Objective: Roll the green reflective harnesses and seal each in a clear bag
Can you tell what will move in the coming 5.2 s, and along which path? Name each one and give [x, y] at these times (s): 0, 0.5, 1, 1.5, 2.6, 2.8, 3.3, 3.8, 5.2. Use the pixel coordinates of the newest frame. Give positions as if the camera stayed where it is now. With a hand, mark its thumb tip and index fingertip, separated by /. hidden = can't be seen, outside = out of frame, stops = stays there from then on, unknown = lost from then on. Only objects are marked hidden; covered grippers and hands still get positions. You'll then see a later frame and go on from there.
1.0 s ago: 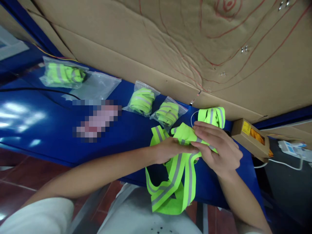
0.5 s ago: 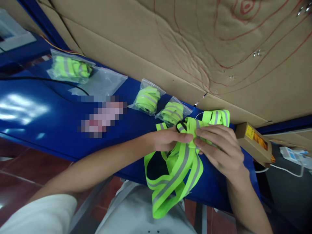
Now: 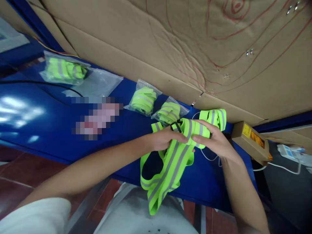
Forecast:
green reflective harness: [176, 151] [177, 145] [176, 143] [181, 141] [189, 134] [188, 134] [186, 131] [188, 133] [190, 134]
left hand: [189, 144]/[194, 139] [193, 137]/[195, 136] [194, 131]/[193, 129] [197, 147]/[196, 138] [199, 141]/[200, 132] [196, 143]/[195, 135] [198, 147]/[197, 133] [195, 143]/[196, 139] [194, 159]/[199, 152]
right hand: [191, 137]/[189, 122] [195, 132]/[191, 124] [189, 138]/[186, 122] [188, 136]/[185, 121] [194, 135]/[195, 115] [191, 136]/[193, 122] [187, 130]/[193, 120] [186, 132]/[192, 123] [190, 129]/[196, 121]

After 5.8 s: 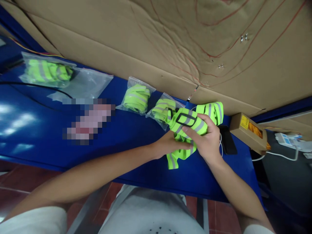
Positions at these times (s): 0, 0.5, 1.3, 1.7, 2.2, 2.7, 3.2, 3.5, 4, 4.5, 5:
green reflective harness: [185, 130] [183, 130] [188, 127] [186, 128] [187, 125] [180, 129] [180, 126] [189, 138] [188, 147] [186, 132] [190, 134]
left hand: [195, 147]/[195, 133] [194, 145]/[192, 131] [191, 140]/[190, 127] [188, 143]/[191, 136] [189, 144]/[189, 138] [180, 127]/[189, 127] [185, 133]/[188, 117] [190, 148]/[197, 129] [180, 178]/[204, 143] [193, 142]/[189, 124] [196, 142]/[190, 130]
right hand: [183, 127]/[190, 118] [181, 128]/[188, 118] [185, 127]/[194, 116] [184, 127]/[193, 117] [187, 123]/[194, 113] [191, 128]/[183, 122] [188, 122]/[187, 109] [189, 142]/[184, 132] [196, 148]/[187, 149] [197, 139]/[187, 138] [187, 144]/[200, 127]

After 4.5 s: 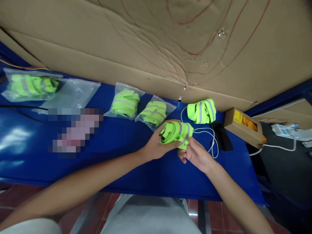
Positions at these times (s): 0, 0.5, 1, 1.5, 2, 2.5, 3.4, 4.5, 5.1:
green reflective harness: [176, 133] [181, 134] [181, 138] [193, 140] [191, 139] [190, 137] [197, 132] [175, 145] [164, 164]
clear zip bag: [76, 95] [76, 95] [76, 95] [76, 95] [82, 80] [152, 157] [158, 149] [150, 147] [156, 164]
left hand: [183, 143]/[179, 124] [185, 142]/[180, 130] [186, 148]/[182, 136] [144, 104]/[144, 100] [92, 91]/[92, 88] [169, 177]/[173, 145] [176, 160]/[180, 133] [177, 153]/[179, 132] [174, 181]/[184, 141]
right hand: [187, 140]/[179, 139] [178, 146]/[191, 127] [186, 143]/[190, 126] [197, 133]/[194, 129] [195, 131]/[191, 129] [196, 129]/[192, 128] [202, 125]/[200, 124] [175, 150]/[175, 138] [172, 186]/[160, 159]

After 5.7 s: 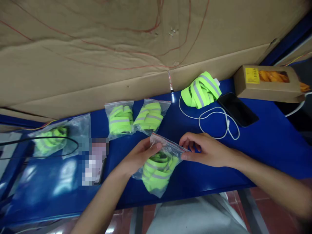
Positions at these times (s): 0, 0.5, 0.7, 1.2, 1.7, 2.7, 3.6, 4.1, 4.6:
green reflective harness: [158, 170] [161, 169] [161, 168] [166, 171] [169, 176] [173, 181] [176, 183] [175, 185] [172, 177]
clear zip bag: [159, 166] [161, 165] [162, 164] [166, 167] [170, 171] [175, 176] [176, 181] [175, 182] [172, 174]
left hand: [163, 145]/[164, 146] [161, 138]/[168, 138] [158, 136]/[168, 137] [163, 139]/[172, 138] [169, 144]/[178, 143] [170, 148]/[172, 151] [174, 153]/[178, 156] [173, 153]/[176, 156] [165, 148]/[171, 147]
right hand: [181, 158]/[181, 150] [181, 152]/[186, 151] [183, 151]/[190, 150] [182, 153]/[188, 153] [180, 154]/[190, 156] [179, 157]/[184, 158] [181, 155]/[181, 155] [180, 152]/[183, 154] [184, 150]/[185, 152]

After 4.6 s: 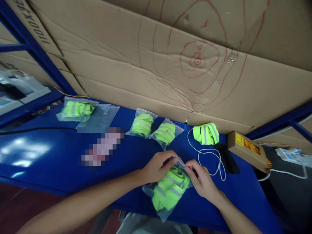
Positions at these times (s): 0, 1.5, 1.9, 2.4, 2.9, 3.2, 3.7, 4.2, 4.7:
green reflective harness: [170, 189] [145, 135] stops
green reflective harness: [206, 134] [214, 142] [184, 174] [178, 153] [178, 157] [185, 156] [179, 166] [178, 169] [165, 186]
clear zip bag: [169, 187] [145, 133] stops
left hand: [177, 159]/[178, 162] [167, 146]/[170, 133] [178, 177]/[185, 158] [174, 155]/[169, 149] [171, 172]/[176, 147] [169, 174]/[170, 170] unknown
right hand: [187, 168]/[186, 171] [215, 131]/[206, 133] [182, 160]/[175, 163] [202, 143]/[187, 147] [178, 167]/[178, 149] [197, 150]/[199, 138] [186, 159]/[182, 150] [198, 150]/[199, 143] [188, 166]/[179, 165]

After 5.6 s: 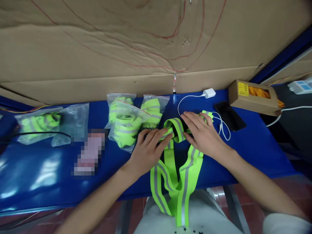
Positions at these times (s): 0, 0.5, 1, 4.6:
left hand: [161, 144]/[172, 137] [168, 155]/[164, 154] [172, 148]/[170, 136] unknown
right hand: [186, 132]/[179, 117] [182, 139]/[179, 123] [175, 148]/[171, 132] unknown

